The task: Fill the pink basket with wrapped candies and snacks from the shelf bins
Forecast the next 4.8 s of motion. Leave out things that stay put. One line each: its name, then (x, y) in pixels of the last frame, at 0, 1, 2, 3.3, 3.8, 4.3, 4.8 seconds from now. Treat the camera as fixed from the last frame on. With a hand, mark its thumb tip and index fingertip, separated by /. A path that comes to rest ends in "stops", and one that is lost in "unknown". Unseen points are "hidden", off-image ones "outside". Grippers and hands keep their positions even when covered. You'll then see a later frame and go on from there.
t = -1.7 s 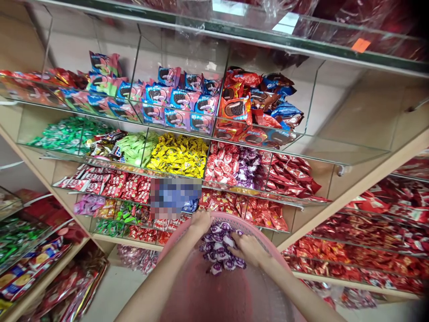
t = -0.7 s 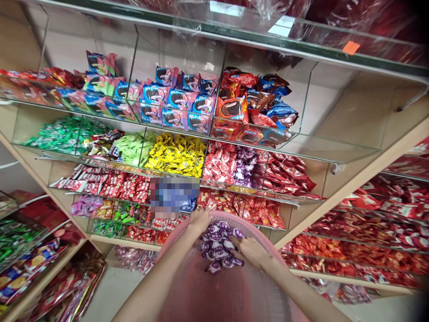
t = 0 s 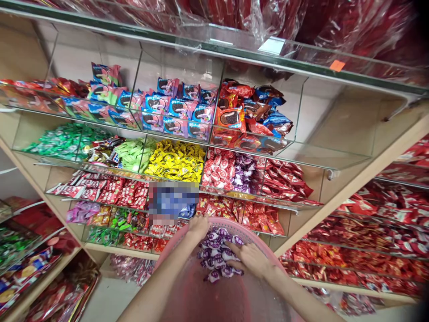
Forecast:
pink plastic basket: (223, 277) (227, 282) (225, 284) (224, 270) (224, 272) (225, 276) (225, 287)
purple and white wrapped candy: hidden (249, 168) (234, 240) hidden hidden hidden hidden
purple and white wrapped candy: hidden hidden hidden (240, 170) (243, 170) (245, 170) (231, 227)
right hand: (230, 259)/(227, 242) (249, 171)/(249, 171) (233, 242)/(236, 247) (240, 173)/(238, 170) (242, 169)/(241, 170) (251, 172)/(250, 172) (239, 231)/(239, 228)

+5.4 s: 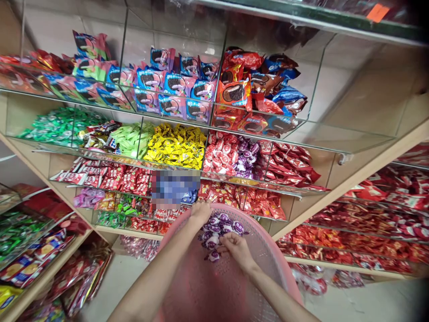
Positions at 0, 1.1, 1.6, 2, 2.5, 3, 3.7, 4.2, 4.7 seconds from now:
pink plastic basket: (227, 270) (224, 265) (225, 258) (225, 255) (226, 253) (226, 256) (226, 261) (224, 263) (225, 266)
purple and white wrapped candy: hidden hidden hidden hidden (241, 163) (243, 163) (252, 174) (224, 220) hidden
right hand: (222, 237)/(223, 241) (241, 222)/(241, 223) (244, 225)/(246, 223) (256, 186)/(255, 184) (239, 162)/(245, 159) (241, 162)/(247, 160) (250, 177)/(257, 176) (225, 221)/(227, 220) (234, 226)/(236, 222)

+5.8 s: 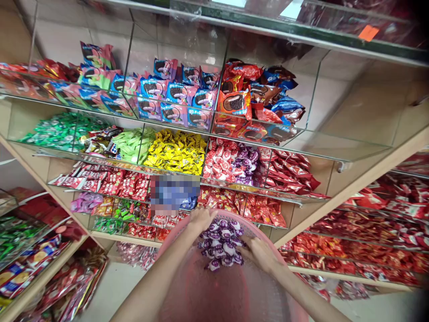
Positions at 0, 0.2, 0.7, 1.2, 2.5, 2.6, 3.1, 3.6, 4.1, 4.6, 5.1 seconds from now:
pink plastic basket: (225, 274) (225, 275) (226, 275) (225, 272) (224, 275) (223, 276) (223, 278) (232, 284) (224, 282) (223, 259) (226, 254)
left hand: (217, 211)/(208, 210) (217, 211)/(208, 209) (217, 211)/(208, 209) (217, 211)/(208, 209) (210, 215)/(207, 208) (208, 216)/(206, 209) (201, 214)/(200, 208) (186, 230)/(183, 227) (167, 242)/(157, 249) (207, 210)/(200, 218) (206, 209)/(198, 216)
right hand: (240, 246)/(242, 246) (240, 247)/(240, 242) (238, 247)/(239, 242) (237, 255)/(240, 243) (261, 244)/(263, 239) (260, 245)/(262, 239) (283, 294)/(285, 276) (276, 257)/(271, 240) (245, 231)/(245, 223) (241, 230)/(242, 220) (239, 198)/(235, 194)

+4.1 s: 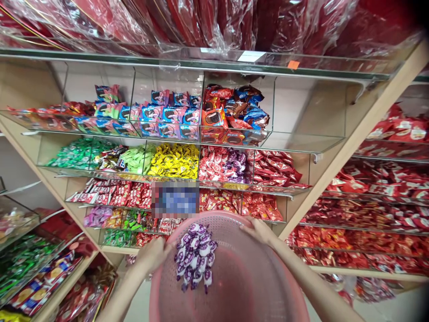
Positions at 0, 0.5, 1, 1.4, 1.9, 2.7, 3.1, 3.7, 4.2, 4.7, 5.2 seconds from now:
pink plastic basket: (227, 273) (226, 254) (227, 249) (227, 249) (231, 260) (228, 266) (228, 265) (226, 254) (228, 250) (228, 254) (230, 261)
red and white wrapped candy: hidden hidden hidden (216, 166) (219, 167) (218, 242) (217, 242) (215, 240) (218, 240) stops
red and white wrapped candy: hidden hidden hidden hidden hidden hidden hidden hidden hidden (217, 160) (212, 190)
left hand: (173, 240)/(165, 248) (207, 211)/(201, 219) stops
right hand: (242, 226)/(243, 220) (239, 225)/(241, 218) (230, 194)/(228, 192) (213, 167)/(218, 165) (217, 168)/(219, 165) (221, 241)/(219, 240) (219, 245)/(219, 240) (213, 227)/(212, 225) (219, 159)/(224, 161) (216, 159)/(223, 163) (215, 194)/(216, 194)

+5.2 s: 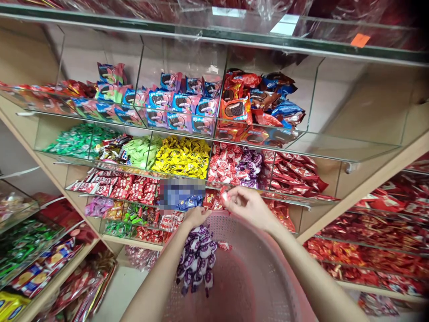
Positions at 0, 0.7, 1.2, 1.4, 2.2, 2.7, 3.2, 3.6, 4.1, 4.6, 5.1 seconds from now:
pink plastic basket: (236, 272) (233, 275) (233, 275) (232, 267) (233, 258) (233, 259) (234, 260) (235, 267) (235, 273) (234, 272) (233, 270)
red and white wrapped candy: (225, 195) (223, 255) (220, 255) (222, 256) (223, 255) (223, 254) (223, 254) (223, 255) (224, 254) hidden hidden
red and white wrapped candy: hidden hidden hidden hidden hidden (223, 163) (224, 163) (236, 169) (224, 243) (225, 252) (225, 261)
right hand: (228, 201)/(228, 200) (226, 260)/(225, 251) (223, 259)/(221, 249) (219, 249)/(222, 241) (226, 166)/(223, 162) (225, 168)/(221, 161) (226, 167)/(224, 161) (234, 172)/(231, 164) (229, 248)/(226, 243) unknown

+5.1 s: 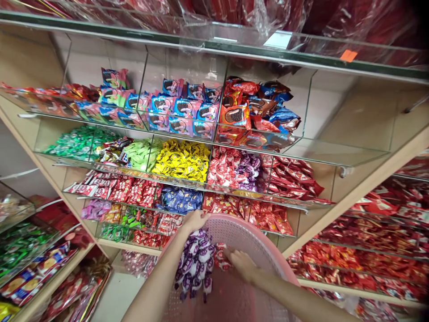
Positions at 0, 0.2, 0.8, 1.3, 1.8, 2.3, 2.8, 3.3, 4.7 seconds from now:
red and white wrapped candy: hidden hidden (221, 175) (223, 171) (221, 225) (218, 239) (216, 241) (217, 241) hidden
right hand: (232, 268)/(225, 259) (231, 261)/(224, 251) (217, 175)/(225, 173) (222, 171)/(227, 173) (225, 230)/(226, 227) (220, 242)/(220, 238) (216, 226)/(217, 224) (227, 184)/(226, 175) (224, 237)/(224, 240)

